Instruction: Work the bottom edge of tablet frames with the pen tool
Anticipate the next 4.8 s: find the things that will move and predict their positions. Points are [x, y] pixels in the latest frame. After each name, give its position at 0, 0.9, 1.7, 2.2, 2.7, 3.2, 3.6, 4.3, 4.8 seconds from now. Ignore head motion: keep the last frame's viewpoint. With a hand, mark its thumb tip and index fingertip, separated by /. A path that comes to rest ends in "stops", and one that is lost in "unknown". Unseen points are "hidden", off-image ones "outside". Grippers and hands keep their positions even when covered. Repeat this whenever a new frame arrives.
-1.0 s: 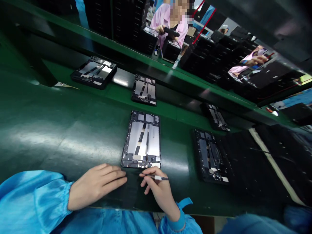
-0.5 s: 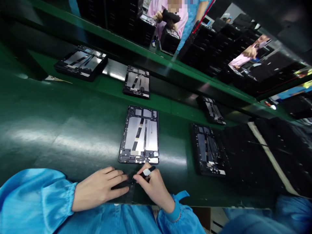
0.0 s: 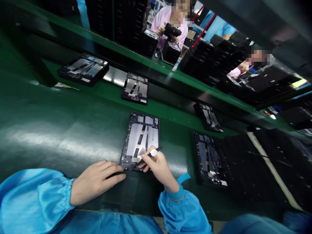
open black tablet frame: [141, 141] [141, 141] [141, 141] [141, 141] [141, 141] [141, 141] [141, 141] [144, 91] [137, 81]
open black tablet frame: [136, 88] [136, 88] [136, 88] [136, 88] [136, 88] [136, 88] [136, 88] [136, 88] [92, 70]
left hand: [117, 176]/[126, 176] [115, 172]/[124, 170] [115, 171]/[124, 170] [114, 171]/[127, 168] [113, 170]/[127, 168] [113, 168]/[129, 166] [122, 169]/[133, 166] [141, 107]/[141, 103] [82, 67]/[75, 64]
right hand: [140, 155]/[145, 158] [134, 155]/[138, 158] [134, 156]/[139, 159] [136, 155]/[140, 159] [143, 158]/[145, 161] stops

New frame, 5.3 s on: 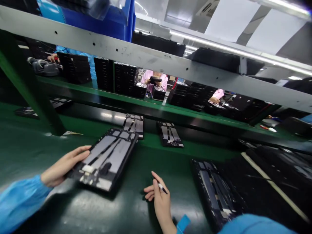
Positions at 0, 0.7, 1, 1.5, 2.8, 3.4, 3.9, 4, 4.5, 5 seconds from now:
black pen tool with white tape: [160, 187] [166, 201] [167, 207] [141, 211] [136, 215] [145, 217] [148, 225] [148, 224] [158, 220] [145, 228]
open black tablet frame: [106, 158] [140, 178] stops
left hand: [91, 146]/[94, 148] [113, 210]/[121, 193] [119, 209]/[123, 196] [127, 216]/[126, 216] [111, 217]/[123, 211] [109, 217]/[125, 211] [108, 218]/[126, 210] [108, 218]/[126, 211] [108, 217]/[124, 211] [109, 218]/[123, 212]
right hand: [155, 179]/[150, 173] [155, 220]/[160, 184] [153, 209]/[157, 184] [132, 211]/[128, 200] [136, 212]/[125, 199] [137, 209]/[132, 195] [136, 218]/[135, 218] [137, 217]/[135, 218] [148, 211]/[146, 214] [133, 222]/[127, 221]

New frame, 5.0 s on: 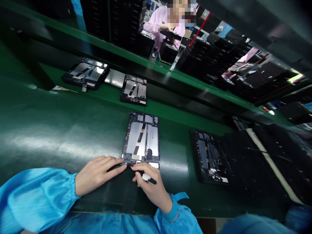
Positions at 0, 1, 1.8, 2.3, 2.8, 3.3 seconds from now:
black pen tool with white tape: [145, 177] [145, 180] [141, 149] [141, 149] [152, 153] [151, 154]
left hand: [112, 168]/[125, 165] [121, 196]/[131, 197] [114, 170]/[124, 167] [113, 170]/[124, 167] [113, 168]/[127, 166] [114, 167]/[127, 165]
right hand: [135, 172]/[130, 171] [135, 182]/[137, 186] [129, 150]/[136, 152] [129, 150]/[135, 153] [143, 151]/[145, 155] [143, 154]/[145, 158]

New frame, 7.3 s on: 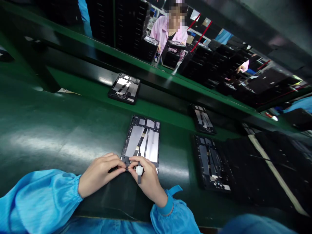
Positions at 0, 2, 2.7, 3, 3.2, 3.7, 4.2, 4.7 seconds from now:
black pen tool with white tape: [139, 172] [149, 175] [146, 179] [155, 178] [146, 180] [154, 181] [145, 190] [157, 165]
left hand: [125, 167]/[124, 170] [110, 173]/[125, 166] [112, 170]/[125, 166] [111, 170]/[125, 168] [113, 171]/[124, 169] [114, 179]/[122, 175] [121, 208]/[129, 208] [119, 192]/[127, 192]
right hand: [130, 168]/[128, 161] [139, 168]/[136, 167] [138, 173]/[134, 173] [146, 172]/[141, 172] [137, 176]/[133, 175] [140, 179]/[138, 179] [134, 191]/[136, 195] [146, 165]/[148, 169]

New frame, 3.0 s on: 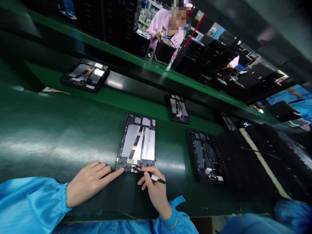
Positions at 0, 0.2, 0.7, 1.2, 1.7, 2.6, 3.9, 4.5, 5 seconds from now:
black pen tool with white tape: [153, 177] [144, 180] [152, 179] [143, 189] [154, 164] [138, 153] [149, 159] stops
left hand: [108, 173]/[121, 168] [109, 174]/[120, 170] [110, 181]/[119, 177] [119, 210]/[128, 209] [116, 194]/[125, 193] [110, 175]/[117, 172] [108, 172]/[122, 169] [107, 172]/[124, 168] [120, 173]/[129, 169]
right hand: [143, 171]/[139, 172] [135, 176]/[131, 175] [137, 179]/[136, 179] [132, 191]/[135, 195] [143, 164]/[146, 168] [126, 154]/[131, 157] [140, 159]/[141, 162] stops

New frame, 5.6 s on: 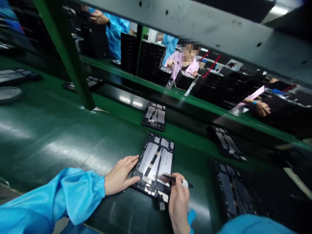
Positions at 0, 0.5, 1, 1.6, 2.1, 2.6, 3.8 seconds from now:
black pen tool with white tape: [179, 181] [168, 150] [157, 126] [174, 189] hidden hidden [154, 194]
open black tablet frame: [154, 166] [133, 126] [117, 97] stops
open black tablet frame: [155, 116] [155, 116] [146, 111] [153, 165] [156, 164] stops
right hand: [177, 175]/[172, 176] [164, 144]/[160, 141] [156, 126]/[157, 121] [162, 186]/[168, 166] unknown

